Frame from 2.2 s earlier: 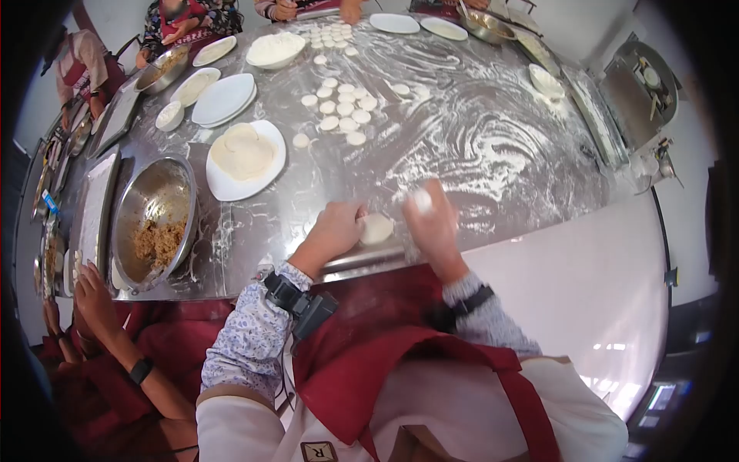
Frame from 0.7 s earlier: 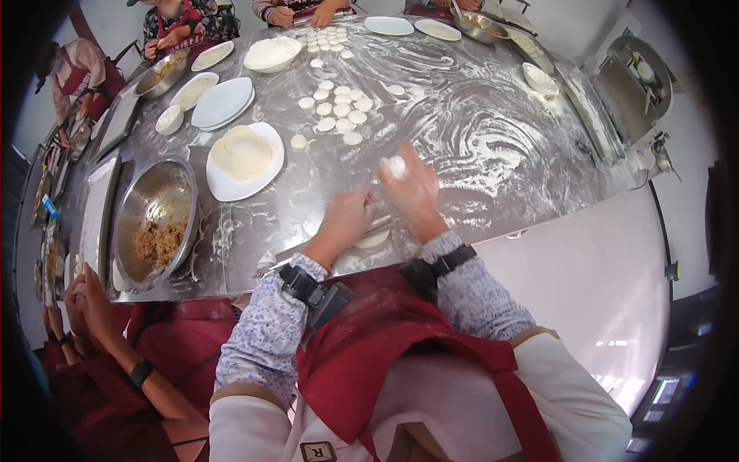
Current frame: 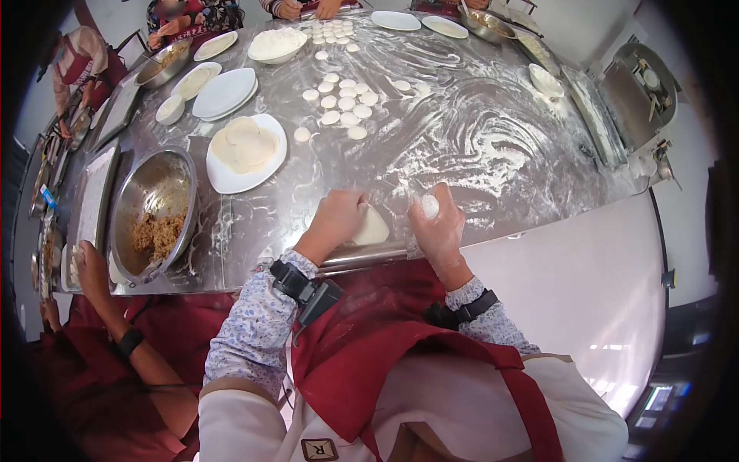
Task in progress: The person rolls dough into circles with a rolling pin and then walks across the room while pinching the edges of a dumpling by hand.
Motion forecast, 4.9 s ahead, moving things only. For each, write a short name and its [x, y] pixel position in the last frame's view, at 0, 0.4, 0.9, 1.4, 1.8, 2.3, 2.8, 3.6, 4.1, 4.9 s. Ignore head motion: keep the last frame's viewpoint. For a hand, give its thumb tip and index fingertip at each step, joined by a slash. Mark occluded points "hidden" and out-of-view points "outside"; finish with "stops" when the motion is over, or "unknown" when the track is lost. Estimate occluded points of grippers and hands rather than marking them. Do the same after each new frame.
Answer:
steel rolling pin with white handle: [365, 253] [365, 247] [367, 254] [363, 249] [358, 246] [350, 253] [354, 251] [366, 253] [364, 248] [350, 256]
round dough wrapper: [367, 226] [374, 223] [373, 225] [371, 224] [370, 224] [247, 144] stops
round dough wrapper: [303, 134] [303, 134] [303, 134] [303, 134] [303, 134] [300, 135] [330, 222] [377, 229] [373, 225] [283, 230]
left hand: [364, 204]/[361, 202] [370, 205]/[366, 200] [366, 208]/[364, 202] [366, 211]/[363, 208] [367, 218]/[369, 208] [295, 129]/[295, 114] [330, 221]/[325, 210] [375, 215]/[373, 210] [366, 211]/[364, 205] [271, 223]/[272, 218]

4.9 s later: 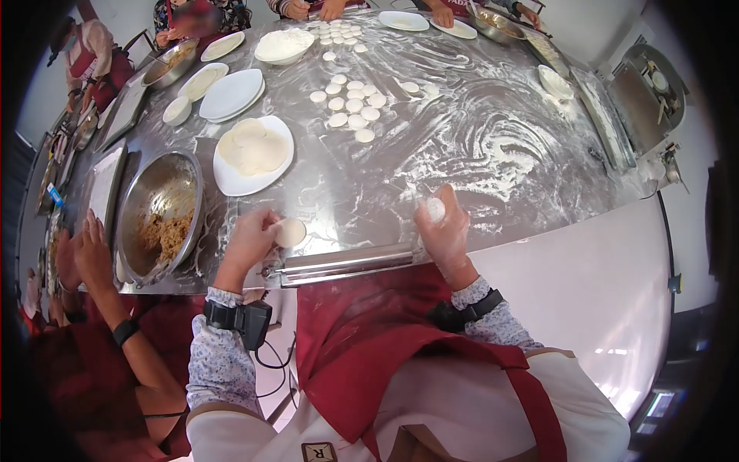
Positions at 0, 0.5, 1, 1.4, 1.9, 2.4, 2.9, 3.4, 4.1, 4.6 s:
steel rolling pin with white handle: [356, 261] [372, 242] [372, 234] [369, 247] [370, 237] [374, 227] [373, 219] [372, 220] [368, 256] [365, 251]
round dough wrapper: [290, 233] [384, 224] [383, 222] [382, 226] [382, 220] [382, 222] [380, 228] [378, 230] [374, 224] [376, 225]
left hand: [278, 227]/[279, 222] [372, 221]/[366, 217] [375, 212]/[377, 209] [370, 218]/[371, 218] [370, 213]/[372, 207] [368, 210]/[369, 204] [372, 203]/[370, 196] [372, 203]/[372, 198] [365, 211]/[366, 205] [363, 213]/[363, 206]
right hand: [418, 202]/[431, 202] [403, 180]/[418, 174] [397, 171]/[413, 166] [407, 185]/[422, 179] [399, 173]/[416, 166] [393, 164]/[410, 159] [388, 157]/[405, 150] [390, 160]/[406, 154] [411, 195]/[427, 189] [410, 191]/[426, 187]

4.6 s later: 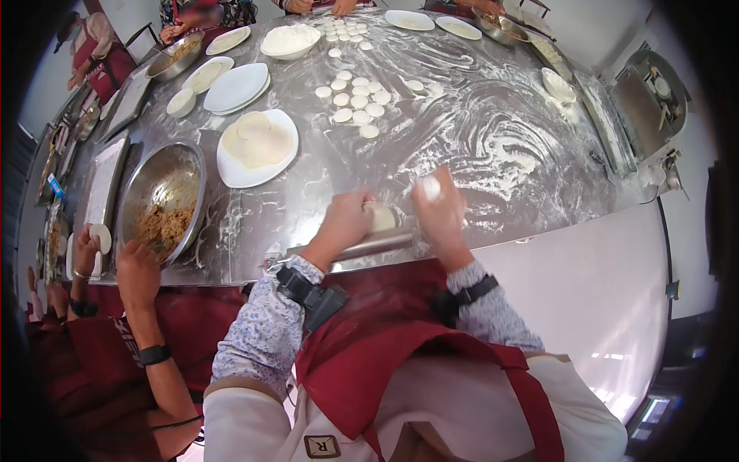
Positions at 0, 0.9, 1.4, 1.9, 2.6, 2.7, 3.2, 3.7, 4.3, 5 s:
steel rolling pin with white handle: [368, 245] [364, 247] [366, 246] [381, 209] [372, 245] [379, 220] [384, 249] [365, 254] [374, 231] [378, 225]
round dough wrapper: [379, 219] [258, 139] stops
round dough wrapper: [368, 132] [374, 126] [373, 195] [387, 200] [385, 221] [386, 217] [431, 175] [364, 206] [381, 214] [389, 214]
left hand: [366, 207]/[367, 201] [372, 135]/[372, 127] [370, 199]/[367, 183] [390, 193]/[385, 189] [374, 205]/[374, 202] [380, 199]/[378, 198] [426, 179]/[424, 174] [363, 203]/[358, 198] [373, 206]/[373, 203] [379, 205]/[381, 200]
right hand: [414, 186]/[430, 182] [414, 187]/[429, 183] [418, 190]/[433, 188] [394, 147]/[407, 145] [412, 182]/[426, 179] [397, 157]/[413, 154] [426, 203]/[439, 205] [421, 201]/[435, 200] [405, 173]/[421, 168] [402, 164]/[418, 158]

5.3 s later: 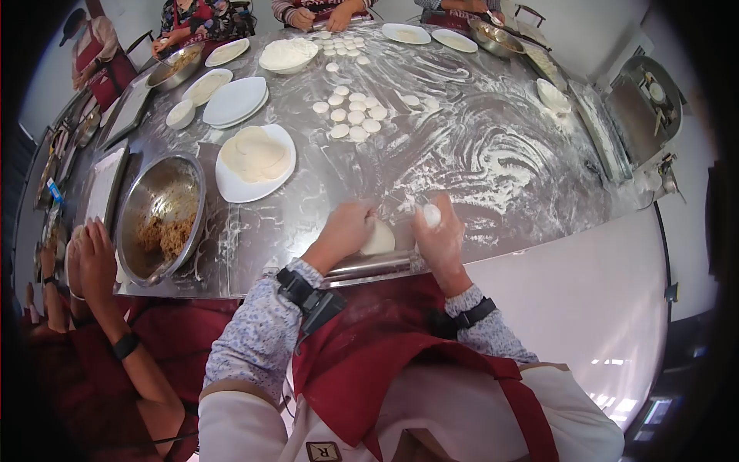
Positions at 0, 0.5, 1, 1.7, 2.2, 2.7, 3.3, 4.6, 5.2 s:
steel rolling pin with white handle: [368, 266] [367, 268] [368, 261] [373, 244] [374, 251] [364, 263] [361, 263] [361, 263] hidden
round dough wrapper: [378, 238] [377, 239] [380, 239] [383, 241] [383, 233] [377, 237] [259, 151] hidden hidden
left hand: [369, 220]/[370, 214] [366, 220]/[365, 216] [370, 225]/[370, 220] [375, 216]/[375, 212] [374, 222]/[373, 217] [373, 227]/[373, 219] [347, 170]/[327, 132] [412, 86]/[421, 72] [551, 105]/[547, 103]
right hand: [412, 208]/[427, 200] [414, 212]/[428, 207] [410, 205]/[425, 200] [398, 183]/[415, 176] [403, 192]/[420, 187] [414, 207]/[428, 204] [473, 209]/[474, 203] [495, 210]/[497, 203] [549, 167]/[542, 159]

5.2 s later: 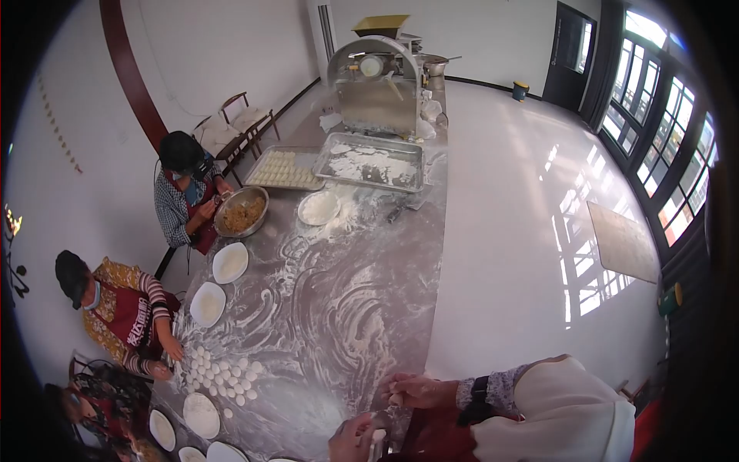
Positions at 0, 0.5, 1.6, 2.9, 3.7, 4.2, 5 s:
small dough dumpling: [379, 434] [474, 270] hidden hidden [518, 79] [518, 74] [541, 72]
left hand: [373, 428]/[367, 418] [479, 275]/[474, 270] [467, 156]/[466, 158] [426, 144]/[422, 146] [518, 80]/[516, 80] [518, 74]/[517, 74] [541, 71]/[542, 69]
right hand: [392, 386]/[384, 384] [480, 269]/[463, 272] [565, 242]/[567, 243] [540, 149]/[539, 151] [523, 75]/[519, 78] [521, 73]/[518, 75] [544, 73]/[540, 74]

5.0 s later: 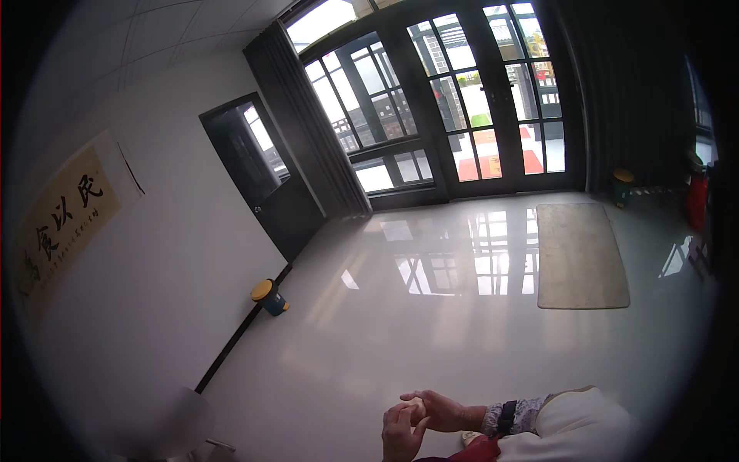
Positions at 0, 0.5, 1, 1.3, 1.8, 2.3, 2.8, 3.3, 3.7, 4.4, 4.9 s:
small dough dumpling: [413, 409] [344, 332] [314, 275] [312, 248] [306, 219] [303, 202] [310, 181] [313, 174] [315, 170] [325, 159] [327, 158]
left hand: [424, 417]/[416, 409] [342, 333]/[340, 331] [307, 274]/[308, 272] [311, 246]/[312, 243] [304, 220]/[303, 220] [298, 203]/[300, 202] [308, 179]/[311, 181] [312, 173]/[313, 174] [313, 168]/[314, 169] [322, 156]/[324, 157] [324, 158]/[325, 156]
right hand: [420, 395]/[401, 400] [341, 333]/[347, 336] [312, 279]/[316, 283] [313, 251]/[316, 252] [306, 215]/[307, 220] [304, 202]/[305, 206] [309, 180]/[310, 181] [314, 172]/[315, 174] [313, 170]/[316, 172] [325, 159]/[326, 161] [327, 158]/[328, 160]

